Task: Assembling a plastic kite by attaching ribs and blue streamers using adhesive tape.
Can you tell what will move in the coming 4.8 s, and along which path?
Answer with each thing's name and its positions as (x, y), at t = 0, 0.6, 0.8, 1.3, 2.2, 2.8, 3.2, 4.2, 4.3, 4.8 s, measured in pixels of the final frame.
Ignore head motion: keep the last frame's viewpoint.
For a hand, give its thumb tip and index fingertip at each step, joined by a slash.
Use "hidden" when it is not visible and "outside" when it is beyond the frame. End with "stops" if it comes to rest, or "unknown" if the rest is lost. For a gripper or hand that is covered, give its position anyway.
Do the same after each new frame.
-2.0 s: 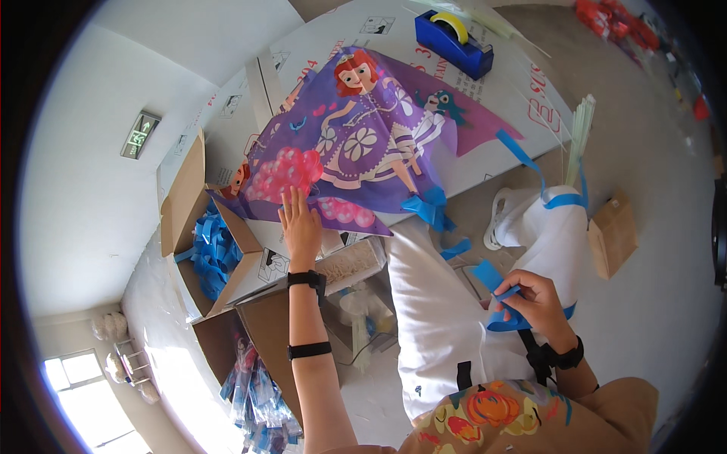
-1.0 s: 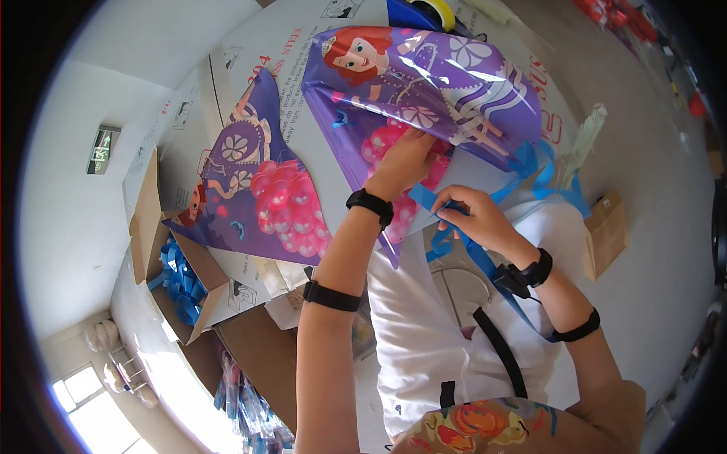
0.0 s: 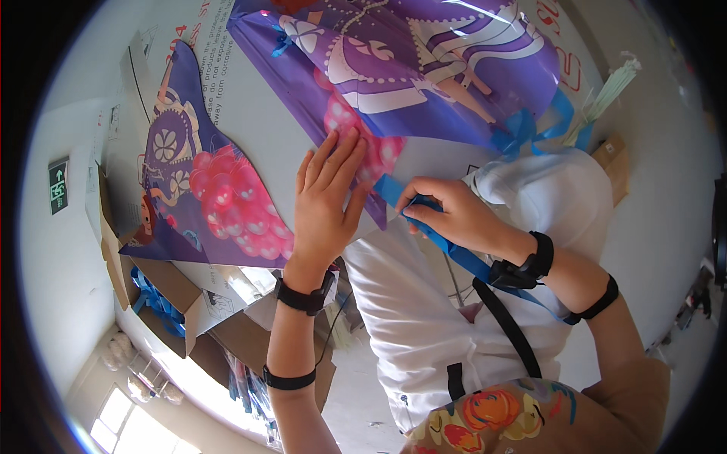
purple princess kite sheet: (381, 68) (383, 75) (383, 76) (384, 76) (387, 77) (390, 70) (389, 72) (531, 58) stops
blue plastic streamer: (460, 254) (479, 260) (482, 258) (485, 271) (488, 259) (487, 267) (491, 270) (482, 283) (475, 283) (454, 282)
left hand: (361, 183)/(362, 141) (371, 185)/(363, 139) (369, 181)/(363, 139) (368, 178)/(363, 139) (370, 181)/(362, 139) (358, 175)/(361, 138) (350, 174)/(361, 138) outside stops
right hand: (409, 212)/(405, 210) (423, 214)/(413, 213) (422, 211)/(411, 207) (419, 218)/(413, 210) (426, 213)/(409, 201) (421, 219)/(417, 212) (420, 222)/(413, 214) (379, 226)/(376, 216) (374, 226)/(372, 218) (366, 227)/(365, 220)

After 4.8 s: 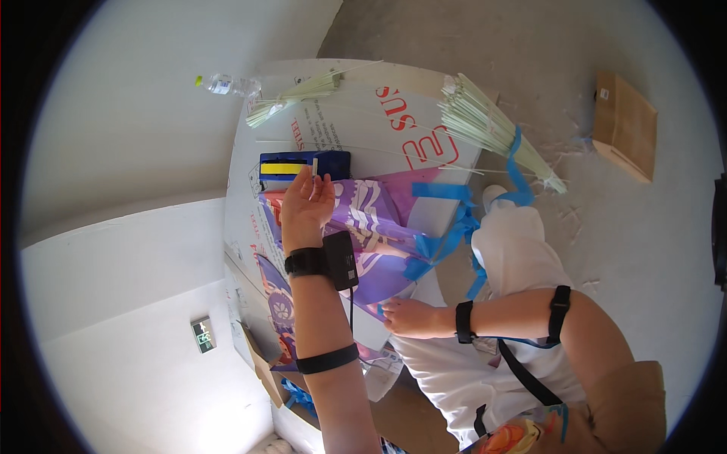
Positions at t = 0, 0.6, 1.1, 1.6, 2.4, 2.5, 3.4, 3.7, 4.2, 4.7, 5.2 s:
purple princess kite sheet: (361, 233) (361, 233) (361, 233) (361, 233) (361, 233) (361, 233) (361, 233) (361, 233) (336, 269) (335, 272) (340, 268)
blue plastic streamer: (483, 338) (485, 340) (494, 337) (511, 335) (472, 332) (469, 333) (465, 335) (467, 335) (473, 338) (474, 339) (480, 336)
piece of clear adhesive tape: (315, 167) (327, 167) (351, 177) (361, 337) (356, 322) (360, 320) (367, 309) (372, 302) (381, 301) hidden hidden
left hand: (303, 166)/(310, 170) (322, 161)/(327, 163) (347, 186)/(341, 181) (367, 345)/(358, 331) (359, 328)/(356, 325) (360, 326)/(358, 324) (369, 316)/(362, 307) (367, 308)/(362, 299) (369, 300)/(368, 286) (373, 297)/(373, 287) (380, 292)/(376, 283)
right hand: (399, 325)/(398, 321) (399, 326)/(397, 319) (404, 322)/(400, 316) (405, 322)/(401, 317) stops

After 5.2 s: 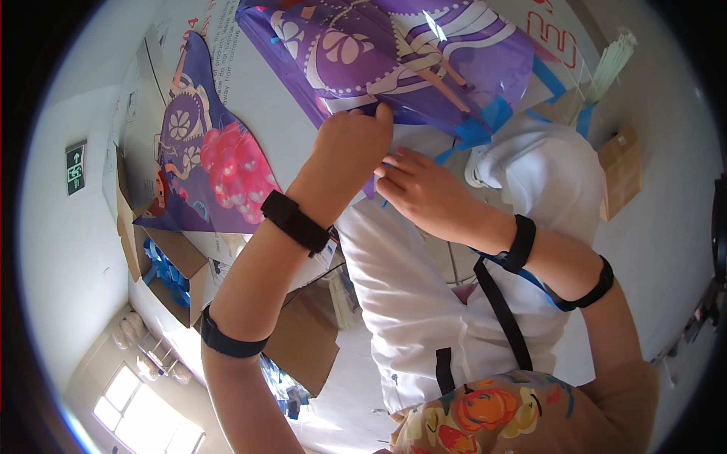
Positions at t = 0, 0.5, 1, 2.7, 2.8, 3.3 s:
purple princess kite sheet: (377, 57) (373, 49) (373, 49) (373, 49) (373, 49) (368, 45)
blue plastic streamer: (498, 260) (490, 258) (472, 249) (440, 276) (473, 269) (479, 276)
left hand: (364, 140)/(368, 124) (336, 180)/(343, 145) (356, 196)/(367, 152) (176, 234)/(167, 226) (184, 212)/(175, 204) (348, 86)/(332, 81)
right hand: (394, 196)/(385, 180) (395, 194)/(379, 177) (517, 265)/(508, 257) (511, 326)/(516, 311) (511, 325)/(517, 310) (519, 317)/(526, 298)

